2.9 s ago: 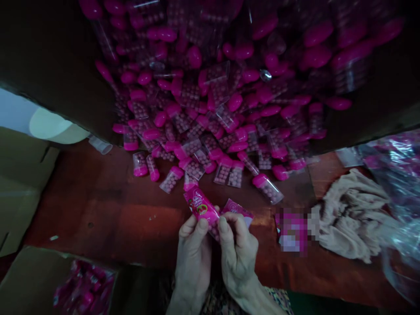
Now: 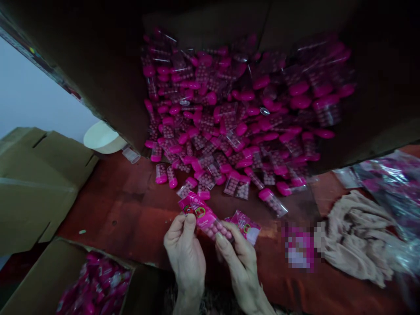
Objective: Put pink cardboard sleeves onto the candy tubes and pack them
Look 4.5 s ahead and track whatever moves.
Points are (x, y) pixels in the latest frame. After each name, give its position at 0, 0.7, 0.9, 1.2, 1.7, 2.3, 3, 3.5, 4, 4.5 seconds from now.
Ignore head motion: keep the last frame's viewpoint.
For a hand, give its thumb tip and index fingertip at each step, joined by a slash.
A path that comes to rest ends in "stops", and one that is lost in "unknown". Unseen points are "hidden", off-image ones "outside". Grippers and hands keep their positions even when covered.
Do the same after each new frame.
pink-capped candy tube: (214, 226) (219, 229) (217, 227) (215, 227) (211, 229) (214, 229) (205, 225) (209, 225) (206, 223) (204, 225)
pink printed sleeve: (198, 210) (203, 210) (196, 212) (197, 214) (189, 212) (192, 211) (188, 201) (193, 200) stops
left hand: (193, 214)/(193, 218) (214, 224)/(214, 221) (211, 226)/(208, 222) (211, 227)/(208, 226) (193, 216)/(198, 211) (202, 223)/(201, 211) (192, 209)/(196, 207) (203, 211)/(209, 211) (201, 208)/(212, 212) (192, 210)/(208, 209)
right hand: (221, 235)/(214, 233) (222, 237)/(216, 236) (220, 236)/(218, 242) (217, 238)/(216, 236) (217, 237)/(210, 215) (214, 238)/(213, 217) (207, 231)/(206, 222) (214, 237)/(207, 231) (212, 234)/(204, 229) (213, 231)/(207, 240)

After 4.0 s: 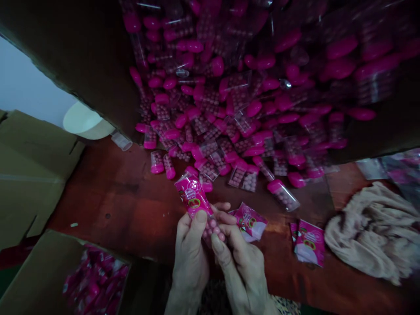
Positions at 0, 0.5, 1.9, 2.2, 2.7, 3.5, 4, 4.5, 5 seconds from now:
pink-capped candy tube: (209, 225) (207, 226) (208, 238) (213, 229) (215, 225) (225, 218) (214, 216) (212, 224) (213, 223)
pink printed sleeve: (194, 196) (193, 198) (202, 203) (207, 199) (210, 194) (215, 194) (206, 195) (204, 201) (205, 201)
left hand: (204, 207)/(217, 212) (192, 208)/(211, 206) (197, 215)/(210, 203) (203, 222)/(208, 208) (200, 214)/(203, 211) (211, 213)/(214, 223) (211, 202)/(217, 200) (211, 212)/(217, 218) (209, 209)/(218, 205)
right hand: (217, 239)/(207, 231) (218, 233)/(209, 241) (209, 230)/(204, 236) (217, 227)/(212, 223) (215, 222)/(209, 230) (223, 216)/(225, 233) (212, 224)/(209, 225) (206, 239)/(204, 235) (220, 238)/(221, 222)

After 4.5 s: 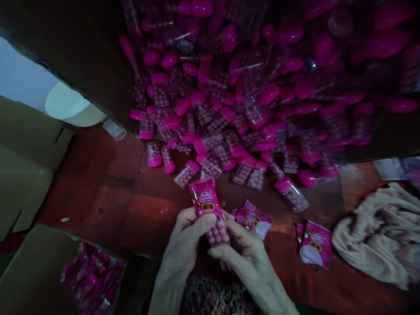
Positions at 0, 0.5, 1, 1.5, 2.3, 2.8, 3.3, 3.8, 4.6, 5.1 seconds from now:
pink printed sleeve: (206, 200) (207, 200) (200, 203) (205, 202) (206, 212) hidden hidden hidden hidden hidden
pink printed sleeve: (255, 220) (255, 220) (255, 220) (255, 220) (255, 220) (255, 220) (255, 220) (251, 220) (259, 262) (268, 247)
left hand: (215, 214)/(221, 220) (213, 211)/(224, 207) (204, 210)/(216, 206) (207, 213)/(216, 209) (211, 224)/(215, 224) unknown
right hand: (208, 243)/(206, 237) (223, 242)/(223, 221) (221, 246)/(216, 227) (209, 240)/(204, 218) (208, 239)/(207, 254) (273, 239)/(272, 227) (407, 264)/(397, 251) (268, 226)/(258, 221) (283, 271)/(271, 297) (314, 256)/(282, 266)

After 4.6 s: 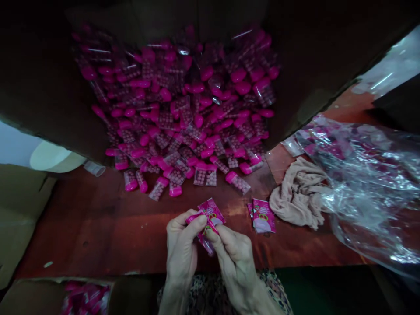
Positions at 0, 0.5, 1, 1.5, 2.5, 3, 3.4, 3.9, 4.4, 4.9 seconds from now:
pink-capped candy tube: (238, 182) (238, 182) (238, 185) (225, 209) (218, 218) (217, 220) (216, 228) (219, 213) (214, 212) (214, 217)
pink printed sleeve: (201, 230) (204, 217) (182, 203) (187, 205) (193, 219) (195, 213) (193, 218) (193, 214) stops
left hand: (206, 216)/(203, 217) (196, 204)/(196, 204) (174, 196)/(177, 196) (179, 197)/(179, 199) (179, 199)/(188, 206) (182, 201)/(187, 202) (186, 202)/(194, 207) (184, 200)/(190, 205) (182, 198)/(188, 200) (188, 200)/(196, 201)
right hand: (212, 228)/(211, 251) (221, 210)/(214, 226) (236, 188)/(238, 181) (218, 211)/(217, 198) (200, 215)/(206, 225) (212, 217)/(209, 222) (216, 220)/(208, 227) (208, 215)/(208, 207) (204, 214)/(210, 200) (206, 224)/(205, 204)

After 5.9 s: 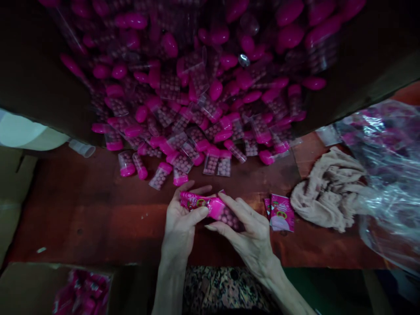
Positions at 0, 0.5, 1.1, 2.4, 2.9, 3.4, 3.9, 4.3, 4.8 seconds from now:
pink-capped candy tube: (224, 214) (224, 214) (231, 217) (220, 213) (222, 235) (212, 247) (203, 240) (201, 223) (201, 227)
pink printed sleeve: (198, 204) (197, 203) (203, 200) (195, 194) (207, 208) (210, 212) (205, 206) (188, 200) (189, 202)
left hand: (208, 206)/(193, 184) (210, 207)/(194, 190) (210, 204)/(201, 191) (213, 202)/(217, 209) (229, 238)/(232, 224) (219, 240)/(219, 231) (195, 219)/(202, 227) (187, 216)/(195, 214) (190, 217)/(200, 215)
right hand: (211, 223)/(217, 195) (214, 220)/(219, 195) (220, 217)/(221, 201) (218, 223)/(224, 189) (220, 242)/(232, 199) (226, 230)/(218, 219) (213, 236)/(205, 228) (202, 227)/(202, 210) (204, 240)/(200, 243)

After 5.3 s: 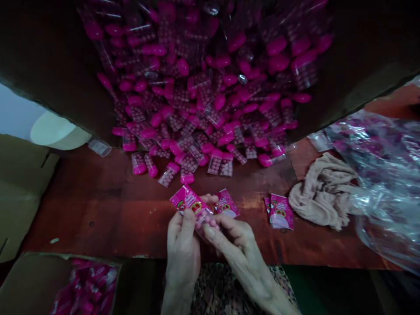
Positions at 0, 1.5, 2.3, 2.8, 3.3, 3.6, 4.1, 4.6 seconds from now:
pink-capped candy tube: (203, 218) (203, 222) (205, 219) (194, 219) hidden hidden hidden hidden
pink printed sleeve: (191, 205) (194, 207) (201, 212) (192, 216) hidden hidden hidden hidden
left hand: (195, 205)/(205, 201) (190, 207)/(205, 204) (203, 210)/(211, 213) (192, 210)/(204, 211) (102, 251)/(119, 231) (189, 217)/(193, 212) (192, 214)/(194, 211) (207, 215)/(206, 211)
right hand: (209, 226)/(205, 232) (203, 229)/(202, 238) (199, 237)/(204, 221) (193, 234)/(197, 227) (314, 201)/(320, 198) (336, 193)/(329, 197) (231, 204)/(227, 205) (237, 206)/(230, 206)

